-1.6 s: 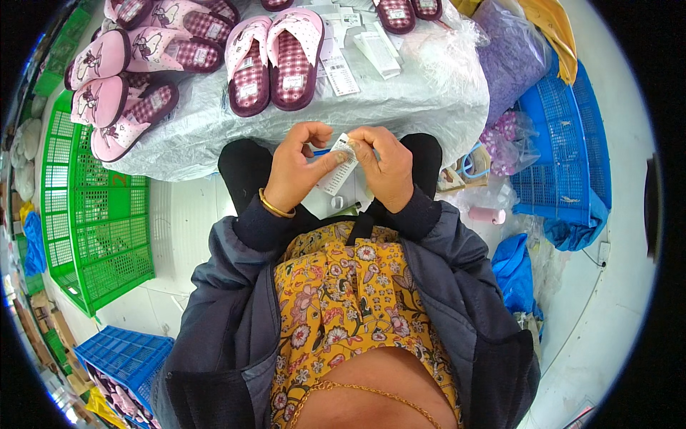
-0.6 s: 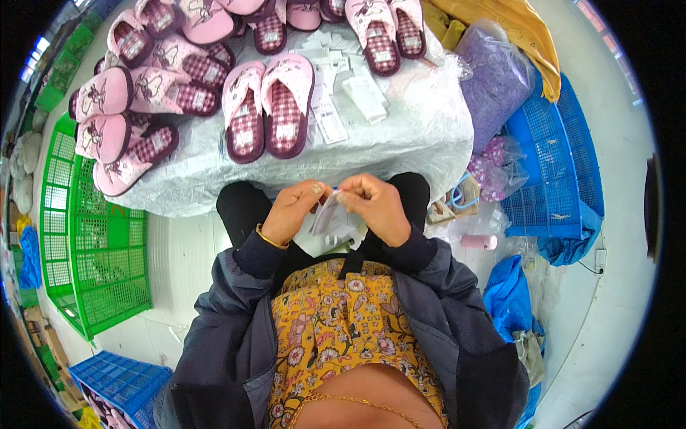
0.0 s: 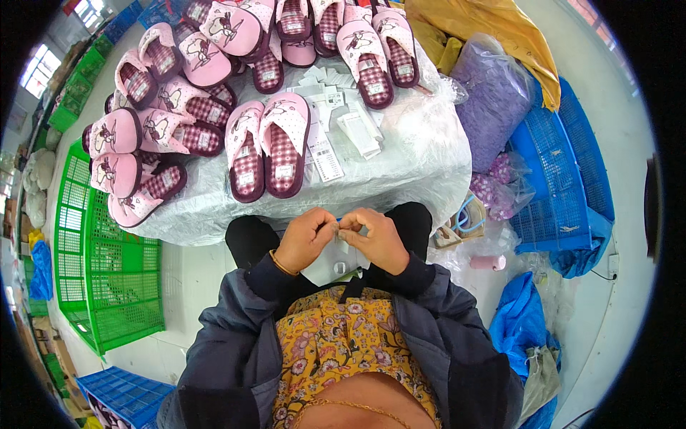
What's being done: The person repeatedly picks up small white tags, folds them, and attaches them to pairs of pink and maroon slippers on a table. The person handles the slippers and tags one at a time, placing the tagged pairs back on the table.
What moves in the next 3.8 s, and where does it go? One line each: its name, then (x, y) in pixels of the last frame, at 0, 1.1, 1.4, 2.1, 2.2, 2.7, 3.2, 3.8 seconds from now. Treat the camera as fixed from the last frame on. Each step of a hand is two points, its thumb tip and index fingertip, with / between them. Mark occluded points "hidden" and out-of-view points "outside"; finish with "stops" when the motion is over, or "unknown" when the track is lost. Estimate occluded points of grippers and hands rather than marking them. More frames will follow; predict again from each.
long white barcode tag: (339, 231) (347, 216) (346, 203) (349, 225) (349, 221) (342, 237) (335, 243) (349, 241)
white card tag: hidden hidden (317, 71) (337, 154) (337, 155) (335, 214) (340, 230) (359, 218)
left hand: (333, 226)/(332, 226) (298, 83)/(292, 76) (307, 77)/(304, 65) (333, 169)/(326, 165) (334, 172)/(327, 168) (310, 170)/(334, 201) (344, 217)/(341, 213) (324, 106)/(339, 95)
right hand: (342, 233)/(345, 226) (361, 221)/(363, 215) (364, 207)/(367, 201) (355, 189)/(355, 178) (354, 191)/(355, 179) (356, 206)/(357, 200) (356, 225)/(357, 215) (363, 212)/(361, 206)

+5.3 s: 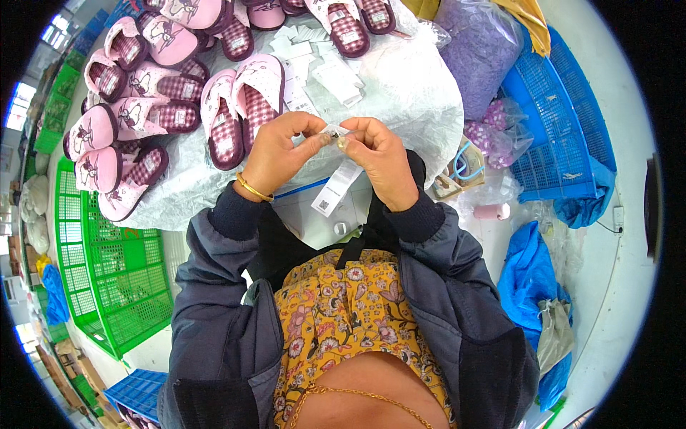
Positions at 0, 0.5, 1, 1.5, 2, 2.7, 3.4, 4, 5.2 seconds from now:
pair of pink and maroon slippers: (242, 107) (242, 107) (242, 107) (242, 111) (267, 120) (263, 123) (264, 123) (257, 126) (253, 118)
long white barcode tag: (336, 188) (333, 183) (329, 205) (307, 188) (274, 190) (319, 169) (321, 167) hidden hidden
white card tag: hidden hidden hidden (318, 216) (286, 215) hidden hidden hidden hidden
small white label: (334, 131) (334, 150) (326, 172) hidden hidden hidden hidden hidden hidden
left hand: (323, 141)/(321, 133) (325, 151)/(327, 154) (319, 163)/(313, 163) (230, 116)/(245, 100) (255, 105)/(260, 98) (261, 98)/(263, 100) (264, 103)/(269, 100) (250, 89)/(250, 84) (252, 123)/(257, 110)
right hand: (343, 144)/(342, 129) (341, 159)/(342, 150) (335, 179)/(338, 167) (313, 188)/(312, 183) (296, 135)/(296, 128) (282, 111)/(290, 102) (275, 110)/(287, 100) (268, 106)/(275, 96) (275, 122)/(270, 107)

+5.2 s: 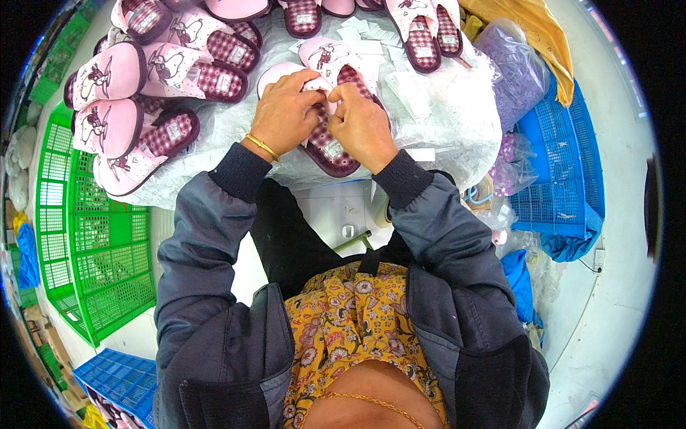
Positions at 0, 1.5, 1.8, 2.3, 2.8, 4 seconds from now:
white card tag: hidden (406, 144) (401, 146) (393, 149) (393, 158) hidden
left hand: (312, 110)/(320, 98) (325, 89)/(324, 83) (334, 99)/(337, 89) (335, 92)/(339, 92) (344, 114)/(352, 108) (353, 111)/(357, 102)
right hand: (337, 116)/(337, 100) (391, 123)/(388, 118) (381, 122)/(382, 103) (385, 131)/(385, 119) (375, 126)/(383, 125) (369, 117)/(376, 103)

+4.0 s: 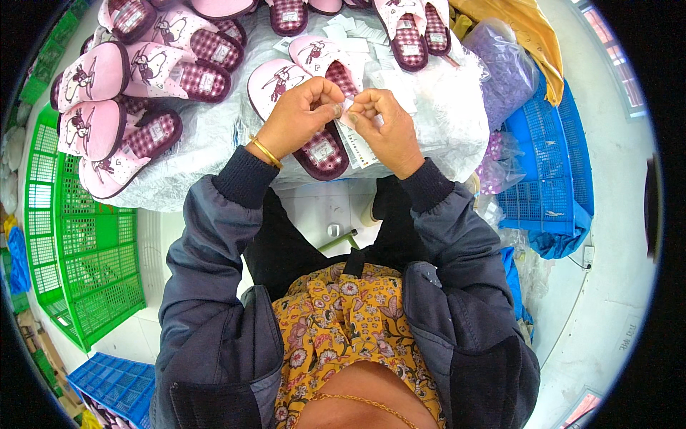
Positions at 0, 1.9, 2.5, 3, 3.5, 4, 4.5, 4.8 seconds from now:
pair of pink and maroon slippers: (416, 31) (416, 31) (416, 31) (410, 3) (426, 4) (271, 92) stops
left hand: (337, 110)/(341, 101) (250, 100)/(248, 94) (256, 106)/(253, 100) (241, 115)/(239, 108) (251, 109)/(247, 102) (266, 120)/(228, 91) (227, 116)/(217, 100) (223, 120)/(214, 104)
right hand: (353, 116)/(360, 101) (317, 92)/(318, 68) unknown

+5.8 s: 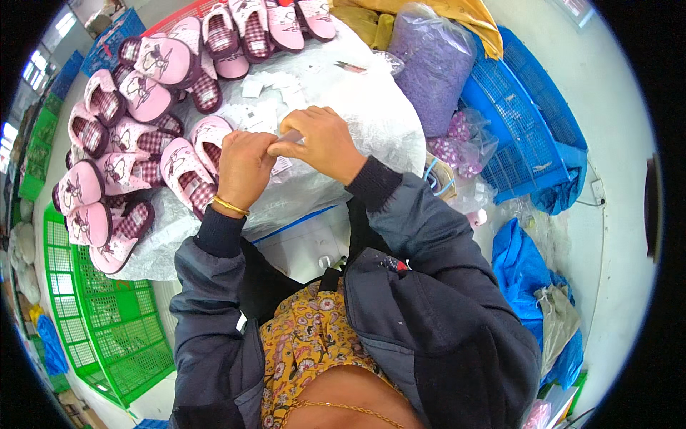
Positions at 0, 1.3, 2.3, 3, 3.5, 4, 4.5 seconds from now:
white card tag: (287, 139) (375, 112) (377, 113) (378, 111) (387, 100) (368, 174) (341, 163)
thin plastic tag string: hidden hidden (370, 170) (385, 182) (395, 202) (374, 202) (361, 225)
left hand: (277, 153)/(274, 141) (372, 102)/(367, 109) (374, 102)/(365, 109) (374, 103)/(367, 108) (378, 101)/(370, 107) (352, 180)/(356, 171) (335, 166)/(344, 158)
right hand: (275, 149)/(290, 132) (367, 147)/(365, 145) (372, 173)/(375, 166) (389, 186)/(390, 180) (405, 195)/(400, 184) (379, 175)/(380, 154) (357, 190)/(356, 177)

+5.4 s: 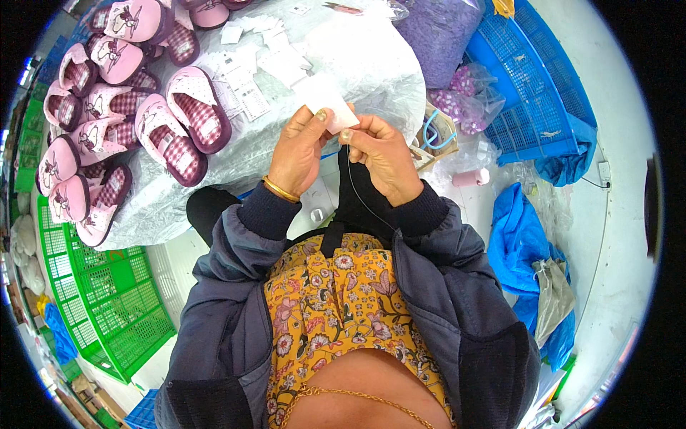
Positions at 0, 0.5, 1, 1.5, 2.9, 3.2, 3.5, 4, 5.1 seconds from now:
white card tag: (326, 103) (313, 156) (308, 183) (312, 157) (318, 179) hidden hidden hidden hidden
thin plastic tag string: (350, 177) (355, 179) (332, 157) (312, 148) (300, 127) hidden hidden hidden hidden
long white barcode tag: hidden hidden (244, 95) (244, 95) (259, 108) (272, 143) (262, 158) (269, 189) (274, 171)
left hand: (324, 112)/(338, 103) (272, 121)/(308, 146) (316, 168)/(314, 165) (301, 155)/(299, 152) (256, 155)/(263, 140) (267, 182)/(255, 162) (265, 174)/(266, 164) (277, 183)/(275, 171) (272, 169)/(274, 165)
right hand: (346, 131)/(346, 128) (344, 151)/(346, 146) (329, 173)/(328, 162) (315, 161)/(317, 139) (308, 135)/(305, 132) (284, 141)/(283, 140) (284, 162)/(282, 156) (285, 174)/(282, 164) (290, 166)/(290, 152)

